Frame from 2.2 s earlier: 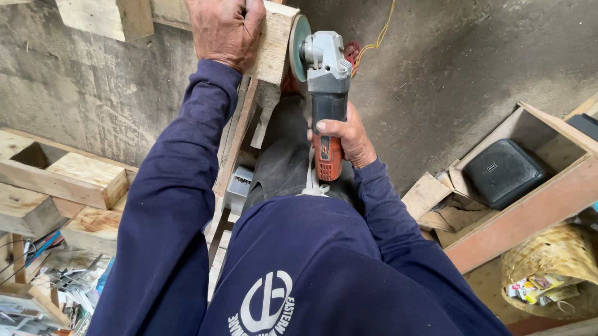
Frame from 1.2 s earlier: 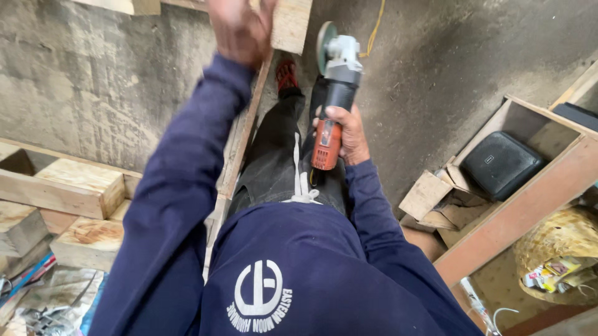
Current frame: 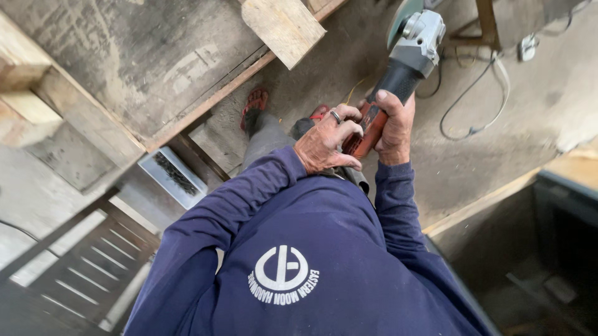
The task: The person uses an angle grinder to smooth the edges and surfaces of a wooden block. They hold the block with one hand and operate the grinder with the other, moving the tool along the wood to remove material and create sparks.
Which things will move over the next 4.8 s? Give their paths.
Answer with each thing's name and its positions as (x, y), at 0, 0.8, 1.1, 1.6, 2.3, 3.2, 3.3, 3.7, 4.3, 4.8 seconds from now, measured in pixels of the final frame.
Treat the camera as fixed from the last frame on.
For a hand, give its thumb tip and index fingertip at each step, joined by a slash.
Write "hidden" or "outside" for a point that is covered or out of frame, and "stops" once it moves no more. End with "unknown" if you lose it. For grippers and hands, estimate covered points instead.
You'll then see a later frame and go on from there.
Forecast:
angle grinder: (397, 82) (380, 52) outside outside outside outside outside outside outside outside
sanded pallet runner with pale blocks: (282, 28) (282, 28) (286, 51) (313, 46) (308, 20) outside outside outside outside outside
left hand: (358, 159)/(360, 129) (337, 84)/(335, 78) (317, 73)/(278, 73) (344, 50)/(309, 59) (318, 47)/(302, 50) outside outside outside outside outside
right hand: (383, 93)/(387, 81) (367, 81)/(377, 51) (384, 28)/(393, 1) outside outside outside outside outside outside outside

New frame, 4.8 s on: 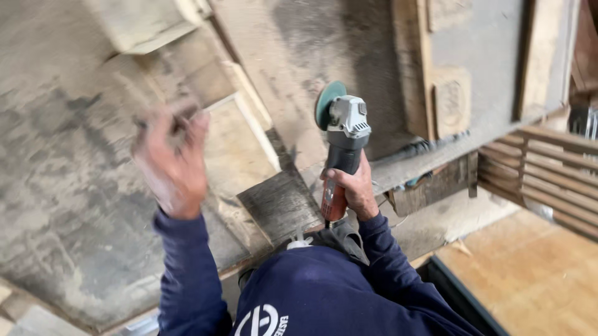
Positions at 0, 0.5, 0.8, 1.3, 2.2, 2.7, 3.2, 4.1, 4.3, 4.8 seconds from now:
angle grinder: (343, 149) (401, 169) (411, 173) (406, 184) (280, 251) (230, 269) (205, 290) (216, 279) (220, 283) (197, 265)
pallet runner with EPAL-stamped blocks: (432, 51) (432, 51) (399, 28) (356, 56) (57, 278) (57, 272) (74, 264) (102, 253) (109, 237) (108, 235)
left hand: (208, 118)/(198, 109) (390, 78)/(350, 51) (368, 65)/(362, 67) (312, 69)/(310, 68) (85, 260)/(78, 254) (116, 238)/(53, 222) unknown
right hand: (330, 173)/(338, 148) (386, 188)/(391, 165) (394, 191)/(391, 171) (391, 206)/(384, 185) (270, 272)/(278, 247) (224, 293)/(236, 265) (202, 310)/(212, 284) (211, 305)/(222, 274) (212, 306)/(224, 274) (198, 292)/(204, 259)

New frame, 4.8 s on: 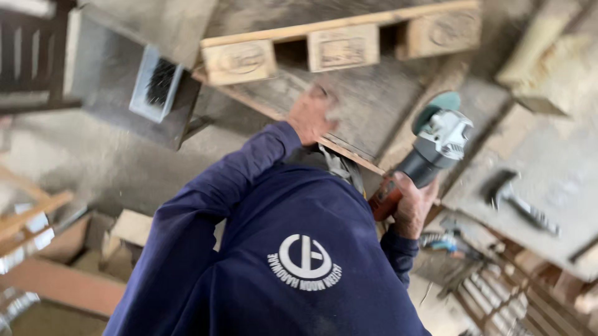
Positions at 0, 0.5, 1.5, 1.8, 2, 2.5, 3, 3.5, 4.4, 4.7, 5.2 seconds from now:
angle grinder: (425, 157) (403, 124) (341, 98) (348, 104) (372, 109) (454, 153) (493, 179) (501, 168) (433, 115) (424, 102) (403, 75)
pallet runner with EPAL-stamped blocks: (342, 42) (342, 42) (338, 55) (337, 63) (332, 63) (313, 53) (310, 44) (310, 63) (318, 60) stops
right hand: (399, 175)/(416, 157) (388, 149)/(397, 123) (325, 124)/(338, 109) (323, 129)/(341, 110) (347, 132)/(367, 114) (432, 163)/(442, 152) (477, 185)/(482, 172) (483, 179)/(487, 165) (400, 159)/(435, 127) (393, 149)/(416, 116) (371, 107)/(397, 87)

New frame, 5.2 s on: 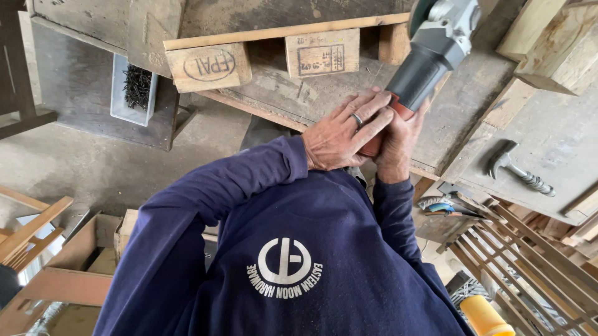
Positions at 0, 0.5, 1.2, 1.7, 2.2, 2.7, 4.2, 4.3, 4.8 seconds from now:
angle grinder: (420, 70) (382, 79) (364, 108) (367, 97) (373, 85) (364, 81) (348, 91) (353, 87) (370, 85)
left hand: (364, 165)/(391, 113) (351, 163)/(352, 97) (383, 134)/(383, 127) (389, 119)/(388, 111) (391, 114)/(390, 103) (389, 107)/(389, 96) (369, 115)/(371, 104) (373, 113)/(374, 101) (391, 112)/(390, 101)
right hand: (387, 105)/(411, 81) (352, 117)/(376, 90) (349, 160)/(384, 117) (354, 146)/(386, 99) (357, 139)/(397, 91) (357, 137)/(392, 85) (345, 145)/(377, 96) (346, 142)/(380, 92) (356, 138)/(391, 91)

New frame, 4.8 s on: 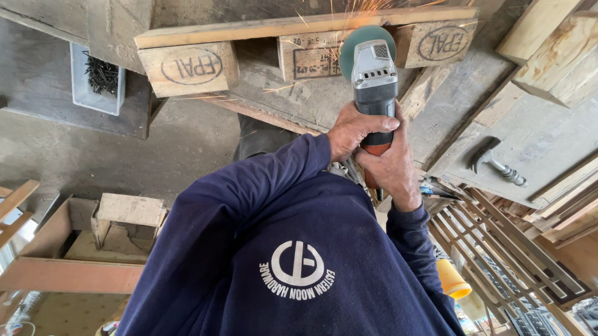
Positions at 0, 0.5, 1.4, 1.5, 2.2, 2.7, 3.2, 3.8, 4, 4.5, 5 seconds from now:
angle grinder: (374, 91) (372, 90) (369, 90) (373, 90) (360, 107) (362, 99) (367, 99) (370, 99) (368, 107) (359, 107) (347, 114)
left hand: (394, 124)/(393, 109) (388, 123)/(387, 108) (387, 121)/(387, 108) (388, 123)/(388, 111) (384, 134)/(384, 122) (385, 131)/(384, 120) (389, 131)/(388, 121) (390, 134)/(388, 124) (391, 134)/(390, 124) (382, 139)/(381, 127) (371, 136)/(372, 127)
right hand: (355, 149)/(396, 100) (350, 147)/(391, 95) (350, 148)/(393, 99) (351, 147)/(396, 97) (350, 164)/(385, 112) (347, 163)/(383, 114) (352, 160)/(381, 118) (351, 162)/(381, 123) (355, 166)/(385, 119) (347, 167)/(381, 118) (336, 170)/(368, 117)

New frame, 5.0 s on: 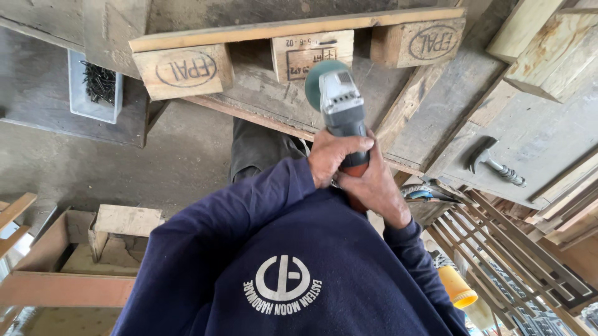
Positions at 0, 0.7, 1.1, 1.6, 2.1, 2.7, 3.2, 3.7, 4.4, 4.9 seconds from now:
angle grinder: (343, 117) (344, 116) (343, 108) (340, 106) (359, 105) (338, 114) (352, 114) (360, 114) (371, 106) (356, 104)
left hand: (368, 137)/(368, 128) (366, 137)/(366, 128) (365, 134)/(365, 126) (362, 133)/(358, 122) (377, 135)/(377, 125) (360, 145)/(360, 131) (371, 145)/(369, 128) (378, 144)/(376, 128) (389, 138)/(389, 124) (375, 134)/(375, 120)
right hand: (335, 172)/(364, 119) (333, 170)/(366, 121) (332, 166)/(364, 118) (330, 165)/(361, 118) (342, 160)/(380, 116) (330, 169)/(367, 123) (340, 164)/(376, 122) (346, 164)/(379, 122) (356, 158)/(393, 116) (345, 157)/(380, 112)

